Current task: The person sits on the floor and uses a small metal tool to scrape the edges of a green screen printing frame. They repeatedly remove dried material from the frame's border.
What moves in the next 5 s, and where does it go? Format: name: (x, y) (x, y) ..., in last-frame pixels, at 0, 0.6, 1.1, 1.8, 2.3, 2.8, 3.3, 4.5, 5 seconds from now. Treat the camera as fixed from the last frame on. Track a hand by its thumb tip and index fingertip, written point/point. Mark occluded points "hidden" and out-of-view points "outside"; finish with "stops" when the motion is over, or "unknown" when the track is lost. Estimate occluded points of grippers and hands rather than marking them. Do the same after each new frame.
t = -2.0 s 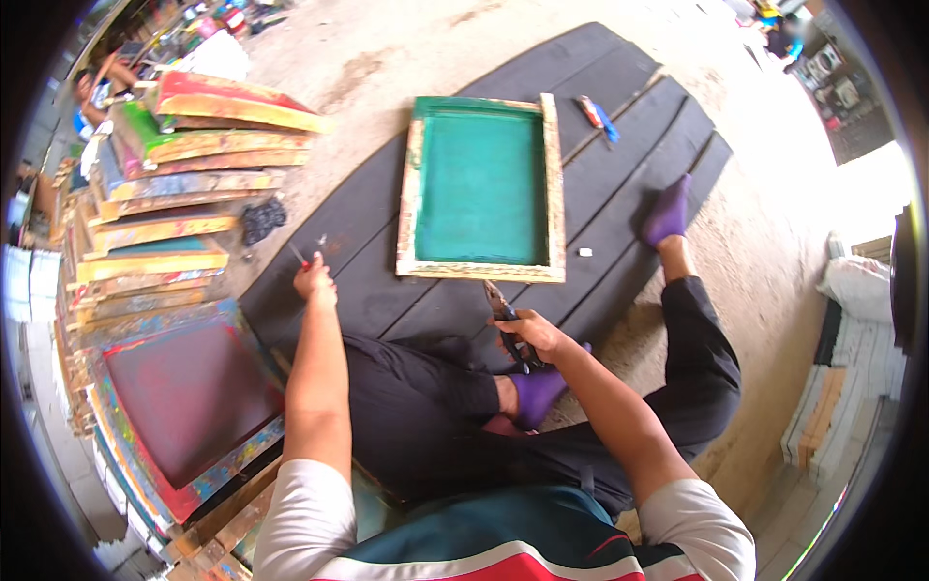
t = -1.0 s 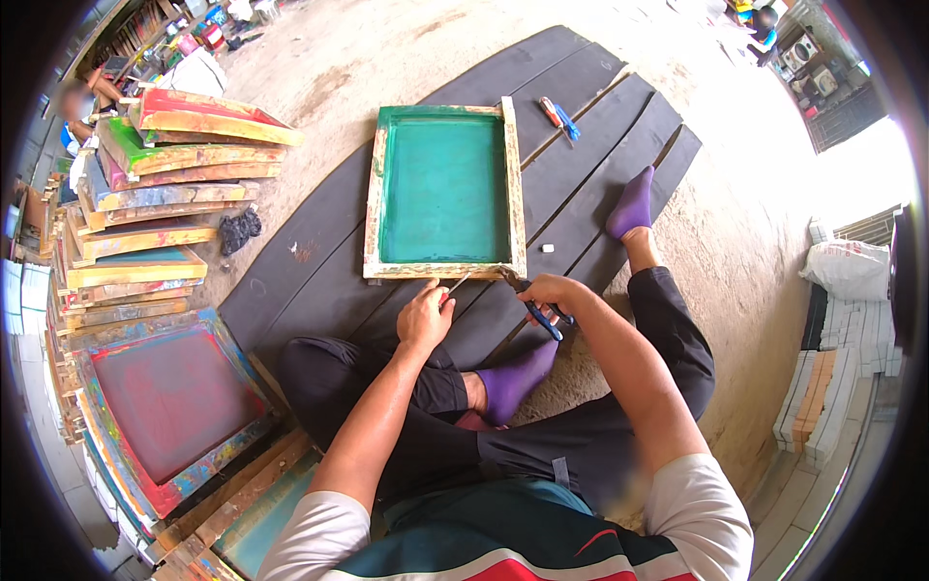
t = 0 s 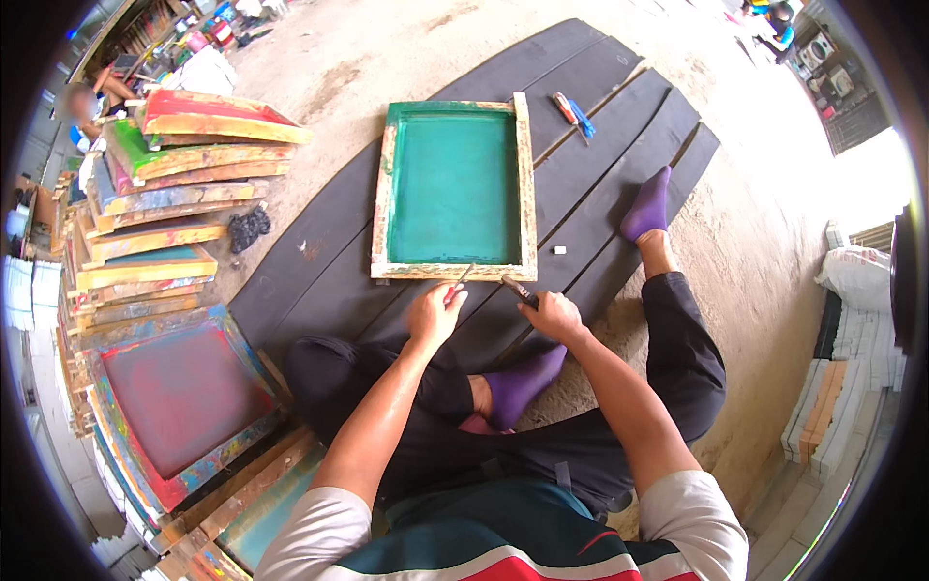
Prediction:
pliers with dark blue handles: (527, 296) (451, 308) (449, 307) (528, 307) (540, 299) (537, 292) (494, 302) (521, 306) (530, 298)
small red-handled screwdriver: (457, 286) (395, 267) (299, 262) (414, 266) (443, 273) (438, 276) (441, 274) (375, 262) (451, 293)
left hand: (464, 293)/(457, 287) (408, 272)/(409, 278) (311, 253)/(313, 266) (424, 274)/(415, 276) (447, 289)/(437, 287) (442, 291)/(433, 291) (456, 283)/(457, 281) (386, 262)/(378, 260) (454, 303)/(447, 290)
right hand: (521, 307)/(538, 307) (445, 323)/(446, 316) (447, 314)/(446, 313) (522, 311)/(521, 312) (531, 302)/(537, 309) (535, 301)/(550, 296) (487, 313)/(502, 307) (514, 308)/(521, 320) (520, 299)/(529, 312)

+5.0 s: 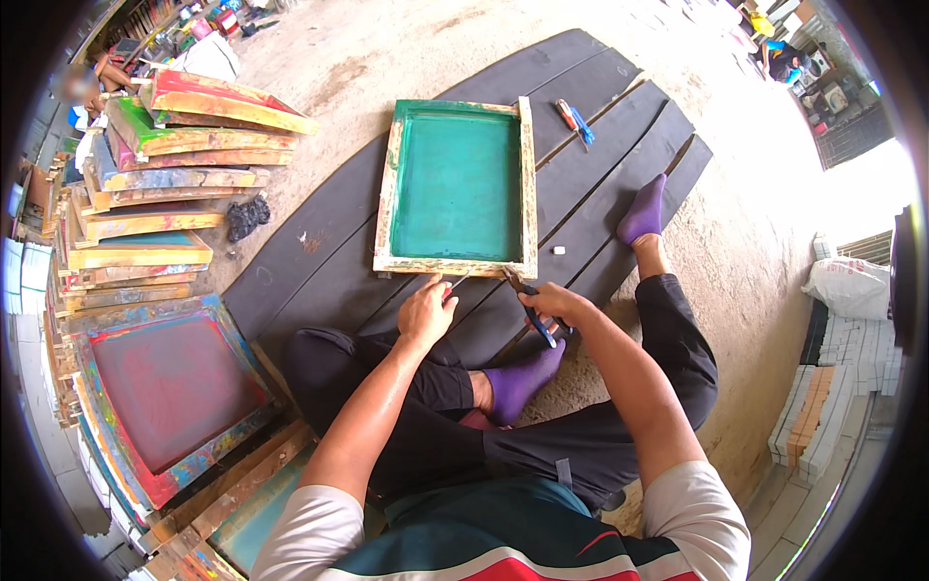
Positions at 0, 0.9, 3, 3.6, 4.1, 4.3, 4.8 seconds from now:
pliers with dark blue handles: (528, 296) (525, 291) (524, 301) (522, 289) (509, 299) (480, 302) (449, 299)
small red-handled screwdriver: (451, 289) (456, 293) (434, 274) (433, 273) (433, 272) (430, 270) (336, 247)
left hand: (455, 299)/(447, 286) (458, 301)/(450, 290) (436, 288)/(425, 285) (437, 288)/(427, 285) (443, 283)/(439, 279) (440, 281)/(443, 277) (352, 245)/(355, 254)
right hand: (519, 297)/(527, 311) (521, 299)/(538, 302) (516, 304)/(520, 315) (522, 299)/(541, 301) (506, 308)/(524, 308) (477, 312)/(495, 310) (440, 304)/(453, 319)

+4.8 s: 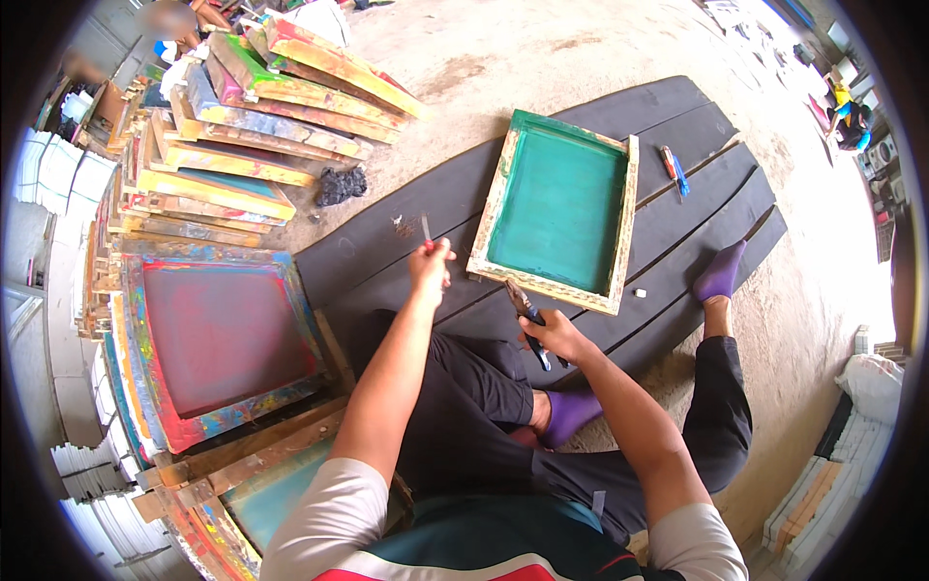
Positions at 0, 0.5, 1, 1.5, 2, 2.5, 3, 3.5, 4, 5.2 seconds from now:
pliers with dark blue handles: (531, 315) (564, 332) (598, 326) (606, 316) (597, 329) (592, 329) (584, 332) (580, 332) (574, 326) (512, 312)
small red-handled screwdriver: (428, 238) (399, 232) (502, 271) (509, 280) (507, 280) (507, 282) (508, 283) (508, 283) (509, 283) (397, 226)
left hand: (446, 240)/(446, 249) (422, 229)/(417, 241) (513, 285)/(499, 288) (518, 293)/(505, 294) (515, 295)/(502, 296) (513, 297)/(499, 300) (514, 297)/(500, 301) (515, 297)/(500, 301) (518, 296)/(505, 298) (411, 228)/(407, 239)
right hand: (522, 319)/(529, 335) (559, 333)/(562, 350) (590, 328)/(597, 339) (597, 316)/(608, 331) (590, 333)/(598, 345) (582, 332)/(588, 342) (580, 334)/(579, 341) (574, 334)/(569, 342) (569, 335)/(581, 341) (509, 322)/(521, 321)

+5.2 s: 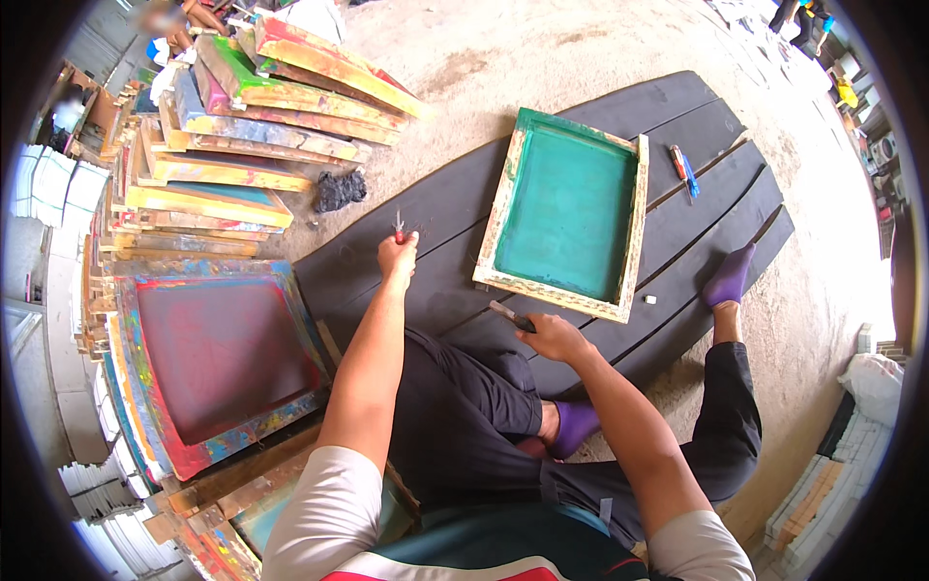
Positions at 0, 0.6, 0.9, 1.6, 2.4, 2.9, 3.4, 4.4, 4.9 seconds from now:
pliers with dark blue handles: (520, 321) (616, 320) (613, 321) (613, 324) (613, 323) (593, 336) (587, 331) (542, 335) (524, 329)
small red-handled screwdriver: (399, 231) (565, 317) (570, 317) (573, 320) (571, 315) (562, 319) (555, 317) (518, 286) (433, 246)
left hand: (413, 233)/(409, 244) (563, 326)/(555, 333) (577, 326)/(566, 331) (577, 327)/(577, 337) (572, 332)/(561, 329) (563, 334)/(553, 331) (557, 331)/(545, 330) (529, 302)/(525, 308) (455, 253)/(450, 263)
right hand: (517, 331)/(529, 329) (609, 321)/(611, 340) (606, 322)/(607, 345) (604, 324)/(607, 345) (603, 326)/(609, 343) (583, 336)/(580, 346) (576, 330)/(574, 343) (538, 342)/(549, 341) (513, 338)/(522, 350)

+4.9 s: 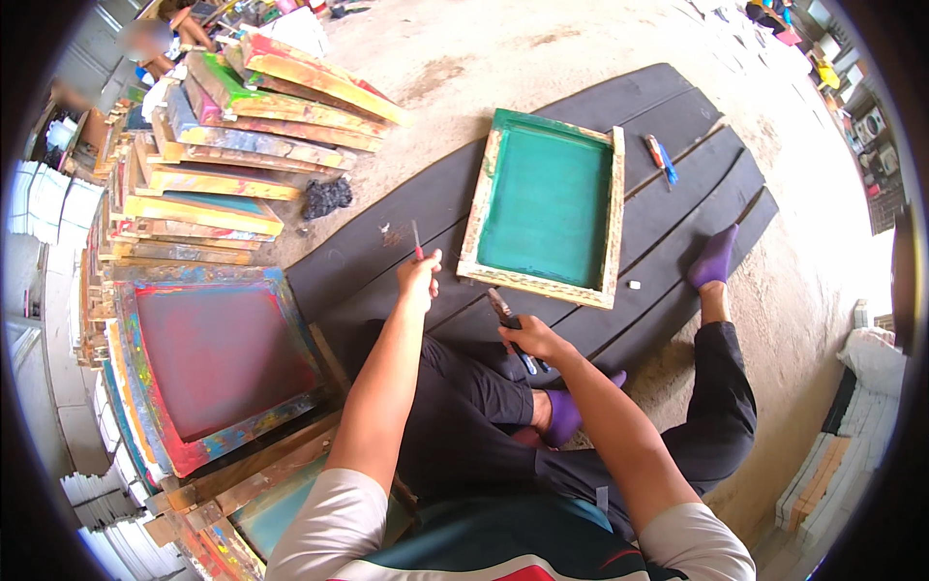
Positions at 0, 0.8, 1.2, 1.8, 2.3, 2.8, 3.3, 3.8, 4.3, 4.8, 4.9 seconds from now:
pliers with dark blue handles: (511, 321) (576, 327) (580, 317) (574, 314) (537, 321) (520, 316) (560, 327) (564, 318) (560, 317) (564, 307) (562, 306)
small red-handled screwdriver: (418, 245) (462, 265) (496, 277) (498, 279) (497, 278) (436, 251) (388, 244) (477, 282) (485, 279) stops
left hand: (440, 251)/(435, 261) (474, 267)/(470, 270) (503, 292)/(495, 293) (505, 292)/(497, 295) (511, 291)/(511, 298) (453, 255)/(453, 269) (401, 240)/(405, 257) (488, 292)/(486, 298) (495, 290)/(490, 296) stops
right hand: (500, 331)/(510, 342) (567, 331)/(571, 339) (569, 324)/(577, 330) (574, 325)/(586, 323) (533, 332)/(546, 330) (512, 329)/(519, 332) (551, 336)/(552, 336) (558, 328)/(567, 331) (554, 323)/(556, 327) (558, 316)/(570, 326) (561, 315)/(577, 321)

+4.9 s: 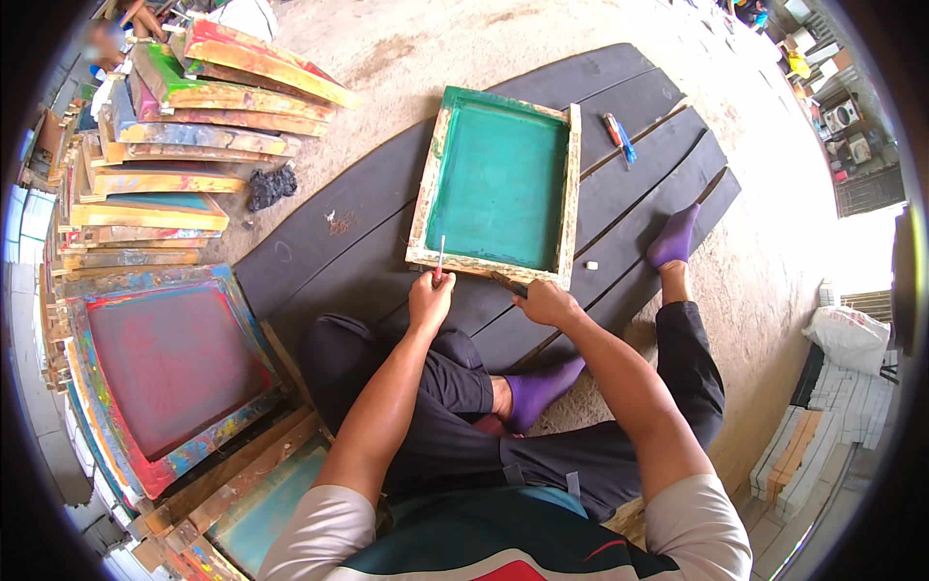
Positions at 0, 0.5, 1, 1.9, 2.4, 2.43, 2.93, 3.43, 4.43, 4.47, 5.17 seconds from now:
pliers with dark blue handles: (517, 289) (512, 291) (488, 306) (529, 307) (525, 300) (525, 300) (522, 296) (524, 299) (498, 312) (502, 312) (531, 293)
small red-handled screwdriver: (440, 263) (439, 266) (440, 267) (356, 230) (425, 262) (426, 261) (436, 263) (457, 270) (316, 241) (320, 240) (405, 248)
left hand: (450, 274)/(445, 280) (451, 277)/(449, 283) (457, 278)/(457, 285) (375, 227)/(377, 239) (444, 264)/(443, 271) (445, 264)/(444, 273) (453, 269)/(451, 279) (470, 283)/(470, 287) (338, 225)/(343, 239) (337, 225)/(342, 240) (421, 254)/(418, 259)
right hand: (516, 298)/(533, 304) (511, 303)/(527, 302) (485, 317)/(499, 315) (519, 312)/(527, 326) (517, 306)/(527, 316) (517, 306)/(528, 316) (521, 308)/(536, 310) (519, 310)/(534, 308) (490, 320)/(497, 329) (494, 320)/(501, 331) (522, 297)/(531, 310)

